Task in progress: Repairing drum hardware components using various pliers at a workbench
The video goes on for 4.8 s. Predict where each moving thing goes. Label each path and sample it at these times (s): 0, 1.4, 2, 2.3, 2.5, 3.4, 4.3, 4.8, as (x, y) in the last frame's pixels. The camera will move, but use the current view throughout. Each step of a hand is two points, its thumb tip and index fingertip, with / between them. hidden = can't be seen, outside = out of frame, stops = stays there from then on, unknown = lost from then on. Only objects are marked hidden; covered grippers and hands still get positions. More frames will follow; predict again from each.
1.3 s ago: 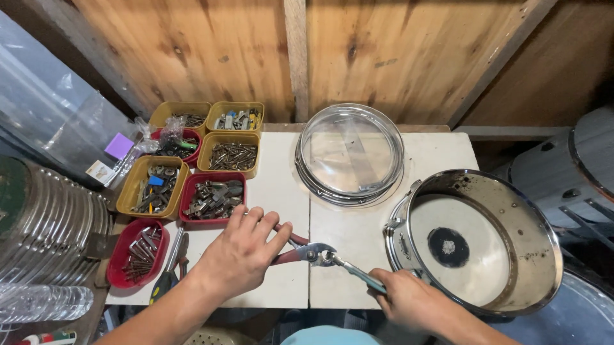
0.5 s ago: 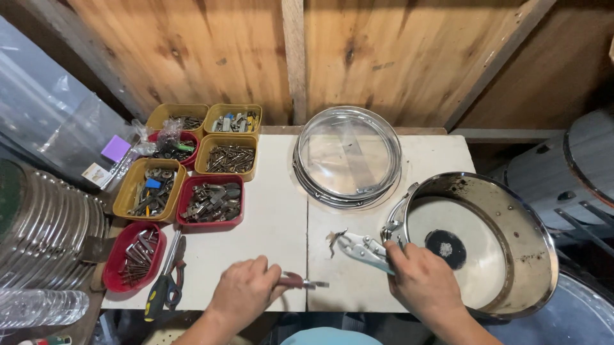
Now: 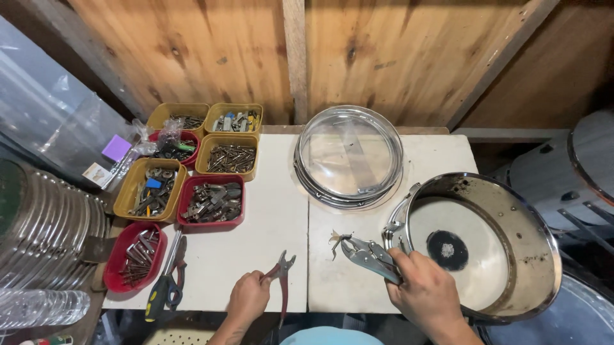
silver locking pliers: (372, 260) (368, 287) (374, 297) (373, 295) (371, 296) (378, 303) (376, 295) (380, 303)
small metal bracket with strap scrap: (339, 242) (340, 262) (349, 274) (349, 271) (354, 272) (358, 295) (360, 283) (363, 293)
left hand: (266, 279)/(263, 284) (333, 277)/(337, 268) (341, 292)/(343, 280) (341, 288)/(347, 278) (345, 286)/(349, 280) (350, 297)/(347, 300) (352, 295)/(339, 299) (354, 309)/(333, 309)
right hand: (400, 279)/(392, 250) (385, 321)/(379, 312) (390, 335)/(384, 322) (380, 332)/(386, 318) (364, 320)/(379, 310) (362, 325)/(375, 313) (375, 305)/(379, 285) (370, 312)/(380, 302)

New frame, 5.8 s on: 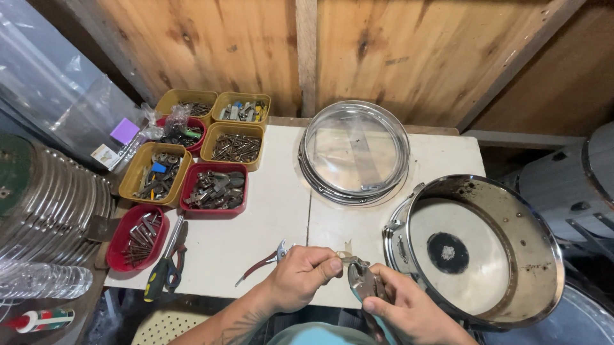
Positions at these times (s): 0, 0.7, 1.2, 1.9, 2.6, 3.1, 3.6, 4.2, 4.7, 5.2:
silver locking pliers: (367, 290) (362, 282) (358, 282) (360, 294) (360, 292) (374, 292) (383, 299) (383, 299) (382, 300) (358, 277)
small metal bracket with strap scrap: (350, 259) (345, 250) (341, 247) (342, 248) (341, 246) (369, 284) (375, 300) (375, 303) (372, 297) (339, 236)
left hand: (340, 262)/(336, 278) (337, 252)/(330, 277) (332, 244)/(331, 269) (330, 244)/(329, 271) (329, 242)/(330, 271) (355, 300)/(356, 294) (361, 324)/(363, 310) (361, 328)/(365, 313) (356, 320)/(353, 312) (329, 247)/(335, 246)
right hand: (362, 301)/(363, 295) (354, 292)/(359, 284) (355, 299)/(349, 265) (369, 321)/(356, 266) (368, 321)/(359, 265) (369, 301)/(365, 270) (361, 310)/(365, 272) (362, 309)/(366, 274) (369, 307)/(365, 274) (361, 299)/(360, 290)

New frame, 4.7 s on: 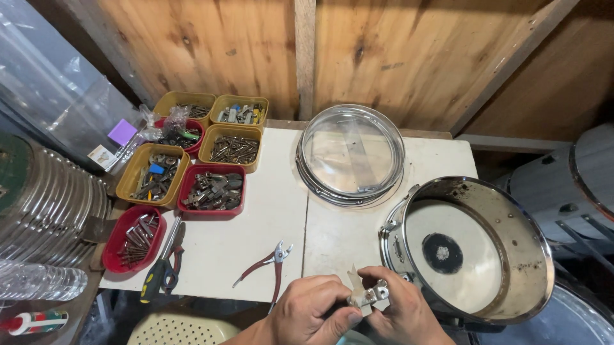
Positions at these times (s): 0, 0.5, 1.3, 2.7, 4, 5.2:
silver locking pliers: (380, 298) (356, 276) (352, 252) (335, 247) (302, 247) (276, 254)
small metal bracket with strap scrap: (369, 295) (337, 236) (355, 207) (337, 216) (377, 218) (351, 212)
left hand: (356, 314)/(352, 307) (327, 246)/(334, 245) (355, 295)/(341, 285) (329, 278)/(342, 251) (292, 275)/(299, 257) (241, 249)/(282, 232)
right hand: (367, 305)/(363, 273) (359, 297)/(357, 288) (351, 260)/(349, 263) (332, 248)/(336, 259) (358, 238)/(358, 230) (360, 210)/(354, 207)

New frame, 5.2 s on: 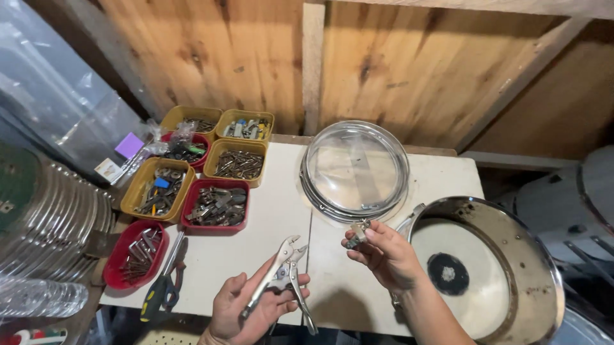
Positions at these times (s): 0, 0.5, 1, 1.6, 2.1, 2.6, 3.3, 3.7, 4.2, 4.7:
silver locking pliers: (281, 278) (290, 283) (300, 284) (297, 283) (304, 286) (326, 312) (342, 312) (335, 315) (338, 321) (335, 309)
small metal bracket with strap scrap: (358, 235) (390, 261) (394, 265) (403, 276) (393, 270) (397, 263) (384, 273) (388, 285) (378, 299) (374, 304)
left hand: (246, 273)/(287, 255) (265, 285)/(299, 258) (288, 316)/(299, 258) (286, 310)/(296, 256) (290, 334)/(313, 273) outside/(340, 291) (341, 343)/(361, 303) outside/(337, 296) outside/(343, 294) (298, 336)/(334, 285)
right hand: (366, 233)/(360, 229) (396, 254)/(381, 238) (398, 272)/(388, 237) (411, 295)/(384, 255) (386, 287)/(393, 242) (386, 274)/(405, 239) (378, 293)/(388, 247) (387, 311)/(380, 257) (380, 321)/(371, 270) (376, 326)/(367, 276)

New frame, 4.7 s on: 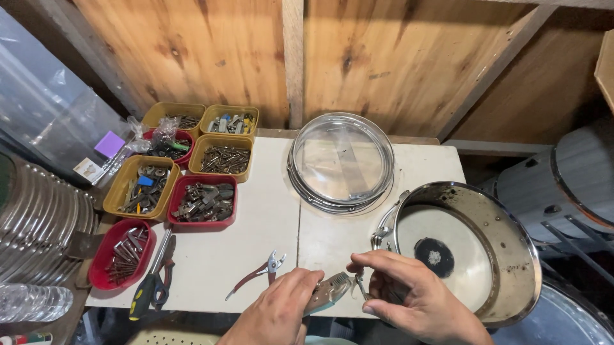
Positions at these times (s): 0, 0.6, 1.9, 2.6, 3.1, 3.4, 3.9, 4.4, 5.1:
silver locking pliers: (324, 294) (320, 292) (330, 296) (326, 297) (324, 298) (318, 284) (286, 275) (286, 281) (262, 291)
small metal bracket with strap scrap: (360, 284) (359, 282) (357, 287) (350, 287) (345, 289) (341, 286) (346, 290) (345, 289) (349, 275)
left hand: (289, 323)/(322, 272) (290, 321)/(319, 274) (305, 301)/(321, 274) (298, 299)/(314, 280) (299, 299)/(312, 291) (299, 291)/(307, 276) (272, 295)/(280, 266) (272, 299)/(280, 272) (262, 303)/(253, 298)
right hand: (362, 305)/(352, 258) (359, 307)/(351, 256) (359, 307)/(351, 263) (352, 307)/(344, 266) (346, 308)/(338, 267) (343, 310)/(335, 265) (351, 313)/(340, 264) (348, 313)/(337, 263) (349, 297)/(348, 250)

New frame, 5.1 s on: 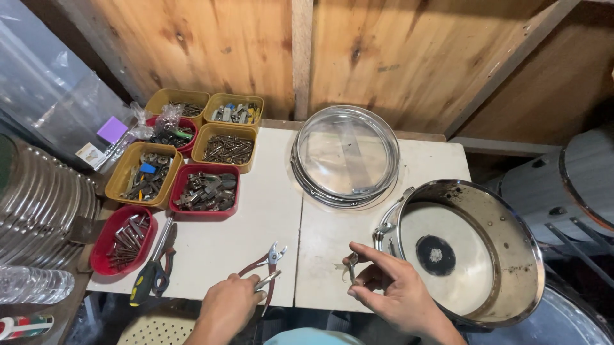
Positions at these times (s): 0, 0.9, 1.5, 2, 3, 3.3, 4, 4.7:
silver locking pliers: (263, 282) (256, 261) (270, 247) (335, 294) (329, 299) stops
small metal bracket with strap scrap: (351, 269) (355, 260) (362, 260) (370, 255) (364, 256) (363, 257) stops
left hand: (263, 293)/(253, 289) (248, 262)/(269, 256) (248, 304)/(284, 234) (305, 339)/(355, 294) (307, 340)/(345, 290) (308, 340)/(347, 292) (304, 340)/(343, 301) (307, 339)/(342, 291)
right hand: (351, 291)/(351, 245) (356, 286)/(358, 235) (371, 283)/(357, 238) (386, 274)/(358, 235) (382, 271)/(352, 240) stops

